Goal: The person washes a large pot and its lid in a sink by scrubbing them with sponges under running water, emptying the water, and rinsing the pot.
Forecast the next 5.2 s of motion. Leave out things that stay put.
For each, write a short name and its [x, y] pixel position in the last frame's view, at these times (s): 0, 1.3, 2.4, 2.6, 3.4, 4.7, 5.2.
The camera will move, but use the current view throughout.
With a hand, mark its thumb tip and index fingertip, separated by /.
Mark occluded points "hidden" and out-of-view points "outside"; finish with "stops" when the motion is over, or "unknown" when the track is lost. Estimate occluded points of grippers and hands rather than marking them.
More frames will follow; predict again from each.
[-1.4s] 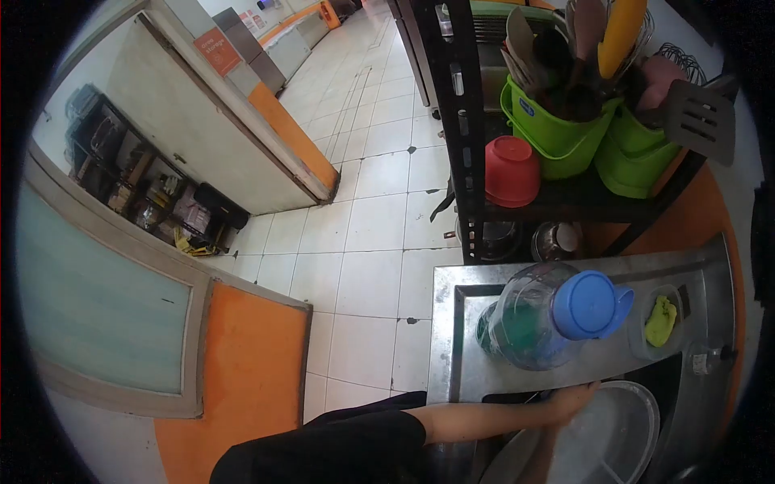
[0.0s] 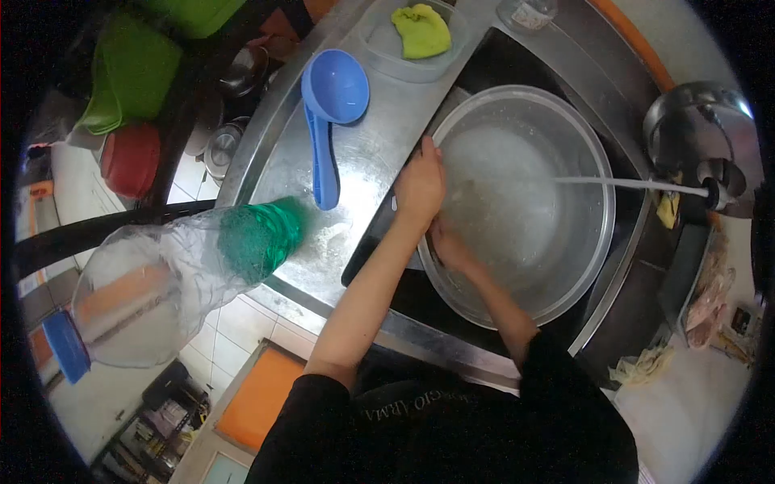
dark brown scouring pad: hidden [458, 276] [515, 114] [576, 195] hidden [523, 245] [443, 231]
left hand: [437, 152]/[427, 147] [425, 163]/[424, 147] [426, 167]/[425, 144] [427, 170]/[425, 143] [443, 151]/[429, 140] stops
right hand: [434, 223]/[436, 219] [460, 267]/[459, 260] [539, 138]/[530, 128] [571, 207]/[571, 194] [438, 143]/[433, 151] [521, 240]/[524, 232] [444, 239]/[447, 223]

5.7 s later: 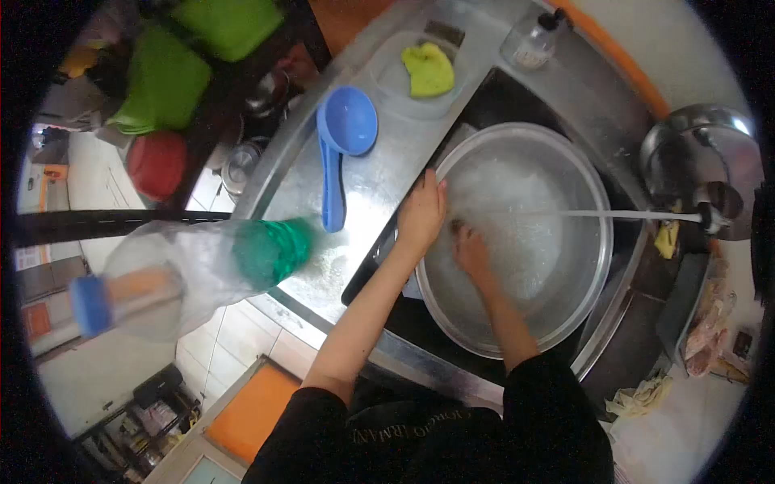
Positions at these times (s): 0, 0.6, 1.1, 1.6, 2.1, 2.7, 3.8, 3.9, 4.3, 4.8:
large aluminium pot: [513, 240] [514, 239] [514, 239] [514, 239] [514, 239] [514, 239] [511, 246] [519, 240] [531, 234] [536, 222]
dark brown scouring pad: [458, 226] [547, 203] [566, 219] [511, 267] [473, 176] [549, 162] [552, 185] [515, 153] [567, 165] [537, 156]
left hand: [444, 185]/[432, 176] [385, 331]/[379, 312] [383, 337]/[376, 333] [386, 331]/[384, 328] [386, 325]/[384, 324] stops
right hand: [460, 240]/[469, 223] [549, 203]/[555, 188] [574, 213]/[580, 198] [509, 262]/[524, 250] [475, 189]/[479, 174] [526, 157]/[546, 160] [547, 204]/[546, 195] [534, 174]/[529, 163] [569, 187]/[565, 173] [546, 177]/[542, 164]

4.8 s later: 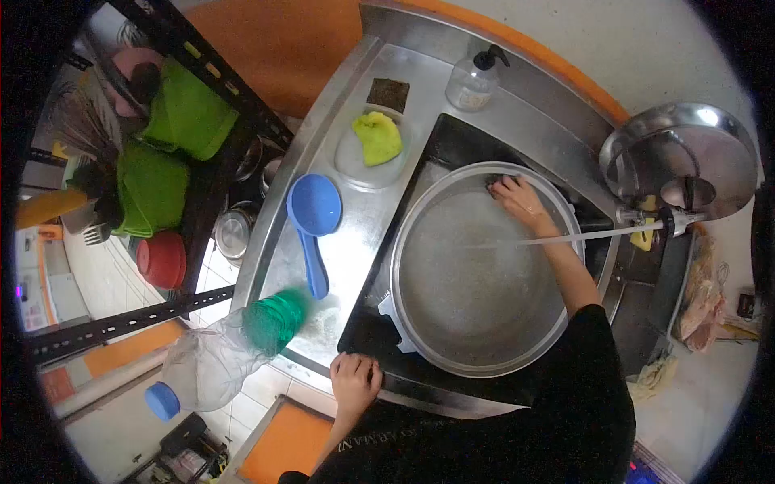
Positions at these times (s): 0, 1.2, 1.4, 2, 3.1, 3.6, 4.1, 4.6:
large aluminium pot: [487, 269] outside stops
dark brown scouring pad: [496, 186] hidden hidden hidden hidden hidden hidden [447, 265]
left hand: [375, 364]/[373, 365] [374, 376]/[368, 370] [375, 378]/[370, 370] [376, 376]/[371, 368] [372, 385]/[367, 377] [373, 369]/[369, 365] [381, 366]/[378, 366] [382, 371]/[379, 370]
right hand: [508, 205]/[503, 193] [436, 323]/[431, 310] [430, 332]/[429, 318] [423, 329]/[422, 315] [390, 316]/[391, 302] [415, 297]/[415, 285] [513, 282]/[513, 270] [445, 268]/[447, 269]

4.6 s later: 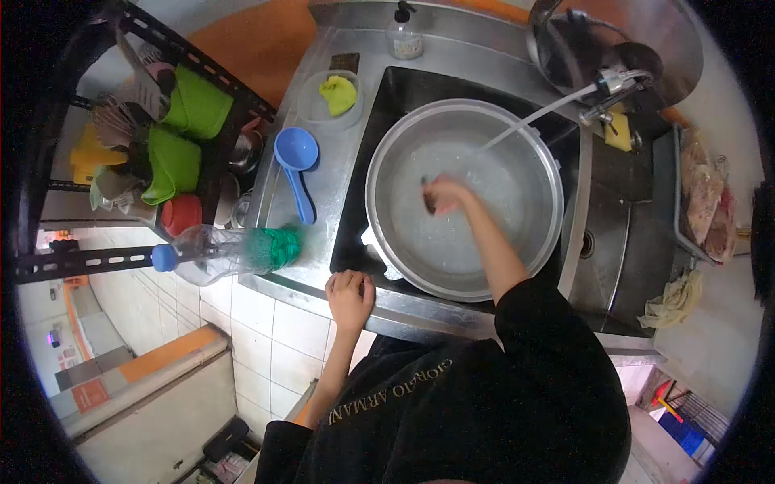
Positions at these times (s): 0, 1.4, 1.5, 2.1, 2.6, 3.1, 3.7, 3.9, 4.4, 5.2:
large aluminium pot: [464, 200] [468, 199] [466, 198] [464, 198] [464, 197] [469, 207] [467, 203] [468, 203] [472, 203] [477, 209]
dark brown scouring pad: [429, 196] [495, 55] stops
left hand: [367, 281]/[365, 281] [447, 295]/[453, 282] [453, 297]/[455, 281] [483, 302]/[483, 288] [478, 293]/[487, 284] [490, 255]/[501, 245] [480, 198]/[496, 188] [481, 198]/[498, 188] [488, 173]/[480, 165] [460, 131]/[456, 130]
right hand: [422, 192]/[428, 198] [523, 188]/[512, 181] [522, 229]/[522, 224] [521, 268]/[522, 263] [529, 260]/[527, 269] [550, 203]/[544, 227] [552, 243]/[554, 239] [550, 241]/[535, 236] [555, 229]/[540, 228] [556, 230]/[544, 247]

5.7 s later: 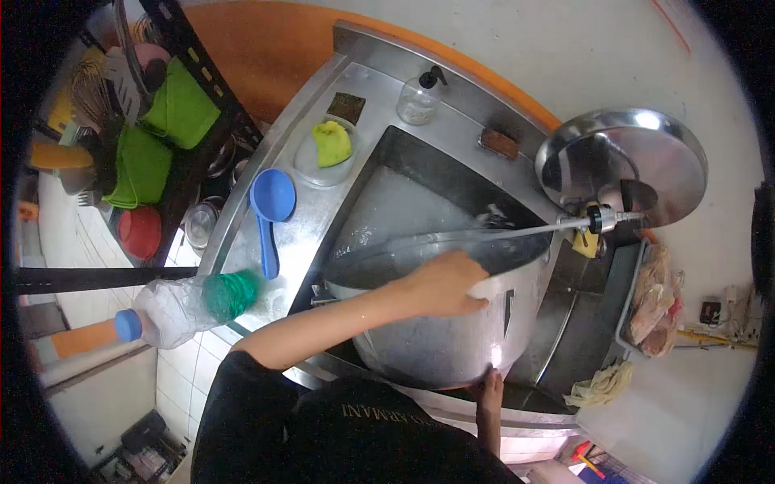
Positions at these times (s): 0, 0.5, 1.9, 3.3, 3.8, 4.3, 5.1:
large aluminium pot: [438, 307] [424, 287] [421, 267] [422, 270] [424, 269] [430, 271] [430, 271]
large steel pot lid: [621, 168] [621, 168] [621, 168] [621, 168] [621, 168] [621, 168] [632, 180]
yellow sponge: [586, 243] [586, 243] [586, 241] [381, 336] [400, 325] [637, 234] [637, 205]
left hand: [482, 304]/[475, 288] [473, 350]/[472, 336] [442, 367]/[447, 353] [319, 266]/[332, 268] [327, 269]/[334, 267] [342, 264]/[333, 252] [343, 284]/[332, 254]
right hand: [493, 368]/[482, 364] [463, 364]/[458, 356] [580, 251]/[594, 247] [372, 337]/[372, 325] [421, 328]/[419, 311] [628, 233]/[648, 229] [633, 214]/[640, 203]

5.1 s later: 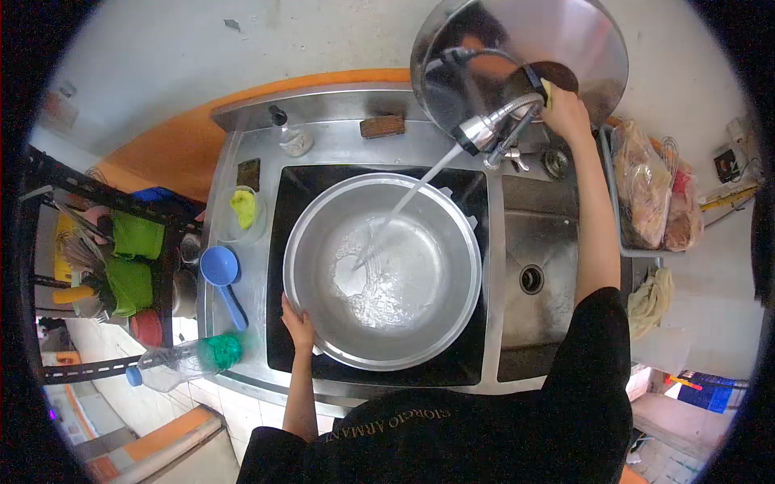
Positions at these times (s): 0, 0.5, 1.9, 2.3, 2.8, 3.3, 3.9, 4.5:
large steel pot lid: [519, 70] [522, 66] [620, 42] [714, 225] [624, 377] [558, 339] [536, 290] [530, 287]
yellow sponge: [546, 93] [549, 88] [704, 97] hidden [668, 365] [602, 308] [566, 280] [552, 277]
left hand: [305, 314]/[284, 293] [305, 313]/[282, 295] [363, 297]/[335, 273] [602, 382]/[611, 291] [567, 440]/[572, 433] [536, 396]/[537, 380] [406, 340]/[401, 322] [336, 357]/[311, 342]
right hand: [542, 104]/[546, 88] [542, 103]/[545, 76] [684, 63]/[686, 86] unknown

